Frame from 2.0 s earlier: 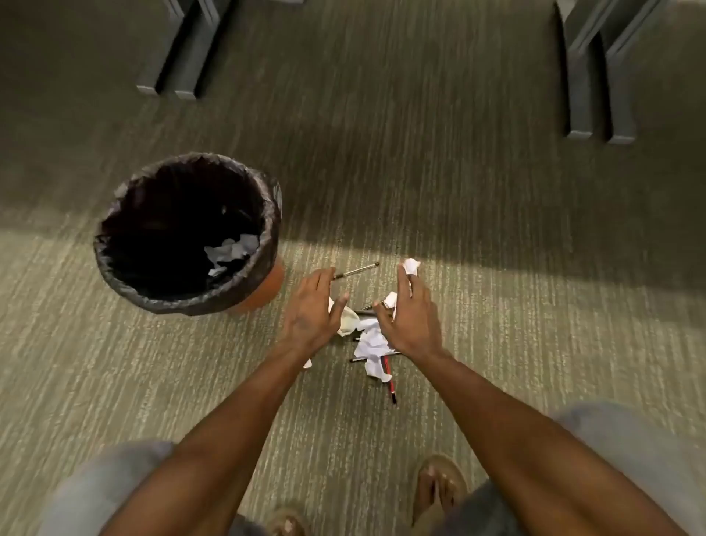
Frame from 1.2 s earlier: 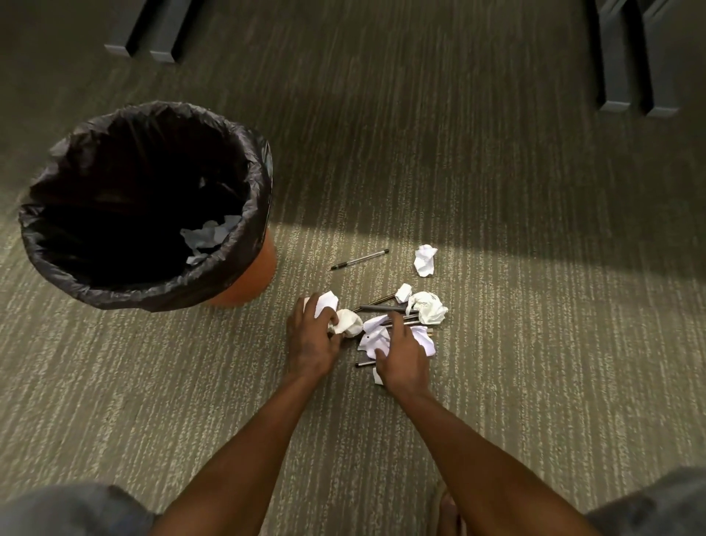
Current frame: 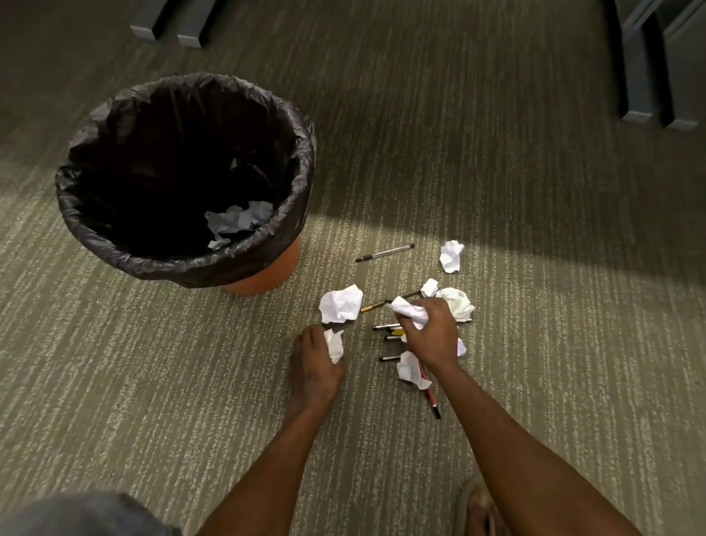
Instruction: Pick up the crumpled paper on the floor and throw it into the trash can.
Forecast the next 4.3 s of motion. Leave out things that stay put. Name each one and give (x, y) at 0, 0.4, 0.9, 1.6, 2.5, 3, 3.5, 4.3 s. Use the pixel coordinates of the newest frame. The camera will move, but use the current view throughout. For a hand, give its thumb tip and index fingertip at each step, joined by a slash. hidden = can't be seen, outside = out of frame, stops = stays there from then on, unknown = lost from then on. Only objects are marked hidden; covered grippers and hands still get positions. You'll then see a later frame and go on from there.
cream crumpled paper: (333, 345) (323, 321) (335, 313) (165, 190) hidden hidden hidden hidden
white crumpled paper: (341, 304) (341, 303) (351, 307) (275, 180) hidden hidden hidden hidden
lavender crumpled paper: (410, 312) (430, 351) (410, 368) (305, 167) hidden hidden hidden hidden
small lavender paper scrap: (461, 347) (461, 347) (461, 347) (461, 347) (461, 347) (461, 347) (454, 339) (505, 290)
cream crumpled paper ball: (456, 303) (456, 303) (456, 303) (456, 303) (456, 303) (456, 303) (456, 303) (438, 280)
left hand: (345, 358)/(323, 338) (331, 331)/(318, 306) (338, 325)/(335, 309) (197, 130)/(267, 165) (132, 130)/(197, 162) (391, 224)/(387, 222) (436, 294)/(428, 268) (436, 287)/(432, 273)
right hand: (401, 316)/(409, 308) (408, 350)/(426, 342) (406, 371)/(418, 363) (286, 164)/(285, 160) (264, 129)/(253, 147) (440, 262)/(437, 261) (436, 335)/(448, 331) (480, 278)/(487, 282)

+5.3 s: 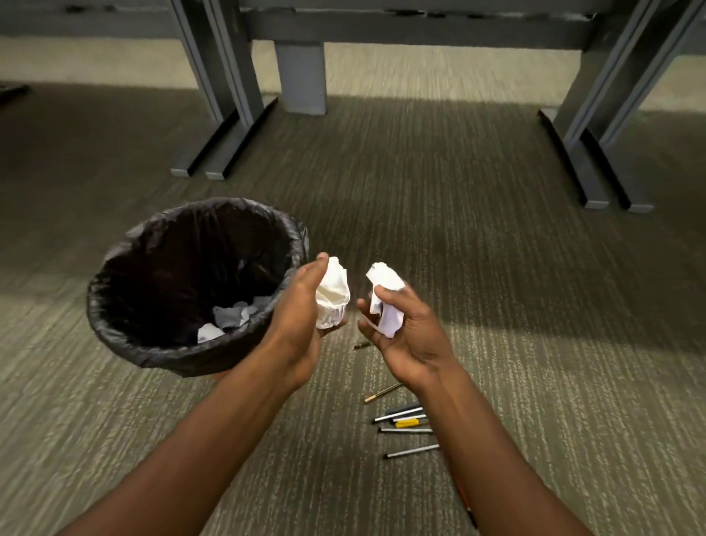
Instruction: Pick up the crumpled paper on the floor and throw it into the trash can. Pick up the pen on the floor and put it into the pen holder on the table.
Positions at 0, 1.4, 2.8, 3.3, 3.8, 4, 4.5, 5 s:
bunch of pencils: (410, 433) (410, 433) (442, 463) (430, 471) (451, 440) (458, 447) (418, 414) (394, 418)
left hand: (327, 258)/(342, 266) (241, 222)/(264, 224) (359, 425)/(350, 390) stops
right hand: (372, 293)/(370, 273) (398, 292)/(381, 299) (433, 433)/(439, 458) (448, 450)/(429, 452) (435, 423)/(432, 439) (456, 426)/(446, 424) (419, 414)/(419, 408) (404, 423)/(403, 417)

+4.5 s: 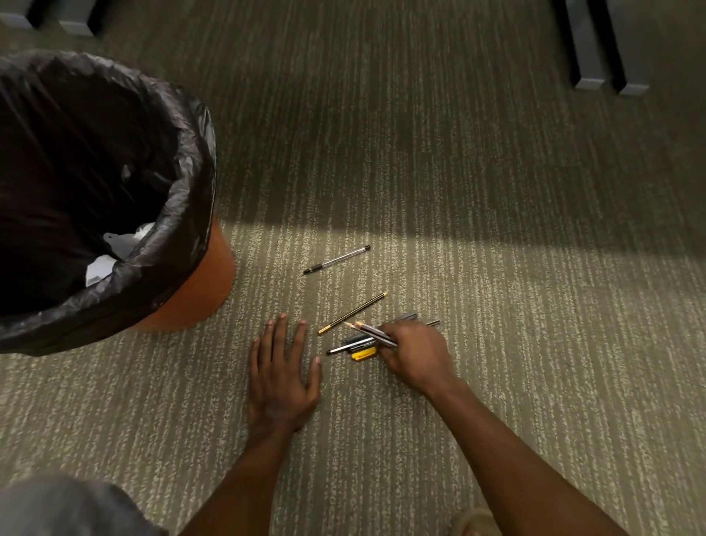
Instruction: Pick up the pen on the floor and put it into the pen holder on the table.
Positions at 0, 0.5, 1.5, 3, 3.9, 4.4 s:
bunch of pencils: (378, 336) (353, 342) (419, 349) (412, 334) (361, 294) (391, 306)
right hand: (380, 343)/(380, 335) (364, 353)/(362, 346) (411, 353)/(404, 345) (395, 332)/(399, 322) (349, 309)/(365, 313) (374, 303)/(372, 308)

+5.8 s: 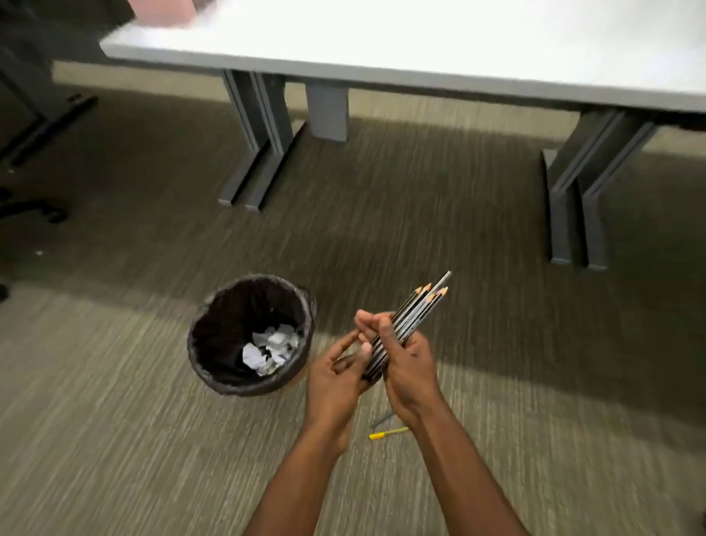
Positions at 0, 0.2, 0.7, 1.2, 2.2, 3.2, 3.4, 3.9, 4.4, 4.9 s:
bunch of pencils: (406, 326) (418, 262) outside outside outside outside outside outside outside outside
left hand: (369, 351)/(369, 333) (375, 322)/(388, 291) outside unknown
right hand: (379, 318)/(367, 316) (376, 255)/(364, 258) outside outside outside outside outside outside outside outside

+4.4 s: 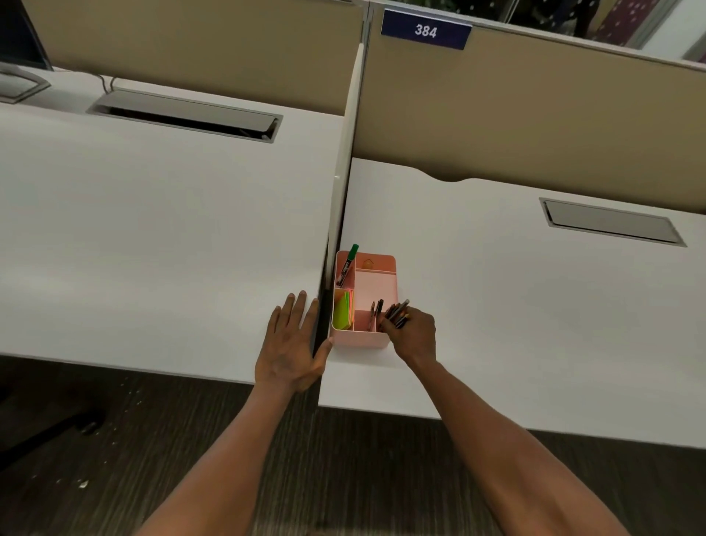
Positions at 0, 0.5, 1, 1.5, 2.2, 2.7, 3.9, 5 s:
bunch of pencils: (395, 314) (385, 311) (385, 314) (387, 312) (392, 297) (385, 302) (363, 322) hidden
left hand: (330, 335)/(313, 296) (331, 335)/(312, 296) (331, 335)/(313, 296) (331, 334)/(313, 296) (331, 332)/(313, 296) (330, 333)/(313, 297) (330, 333)/(313, 297) (439, 391)/(414, 331)
right hand: (381, 319)/(386, 320) (374, 325)/(384, 309) (370, 332)/(386, 306) (380, 318)/(382, 317) (394, 289)/(398, 280) (390, 291)/(396, 286) (349, 331)/(358, 291) (499, 435)/(542, 366)

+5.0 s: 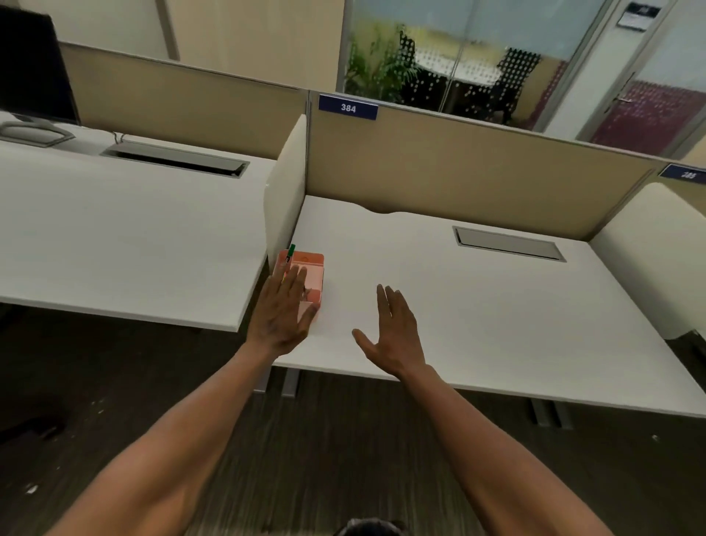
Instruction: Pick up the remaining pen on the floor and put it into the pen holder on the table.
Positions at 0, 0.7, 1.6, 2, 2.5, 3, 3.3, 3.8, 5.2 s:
left hand: (316, 299)/(300, 262) (558, 504)/(520, 428) outside outside outside outside outside outside outside
right hand: (354, 327)/(382, 285) (602, 527)/(646, 456) outside outside outside outside outside outside outside

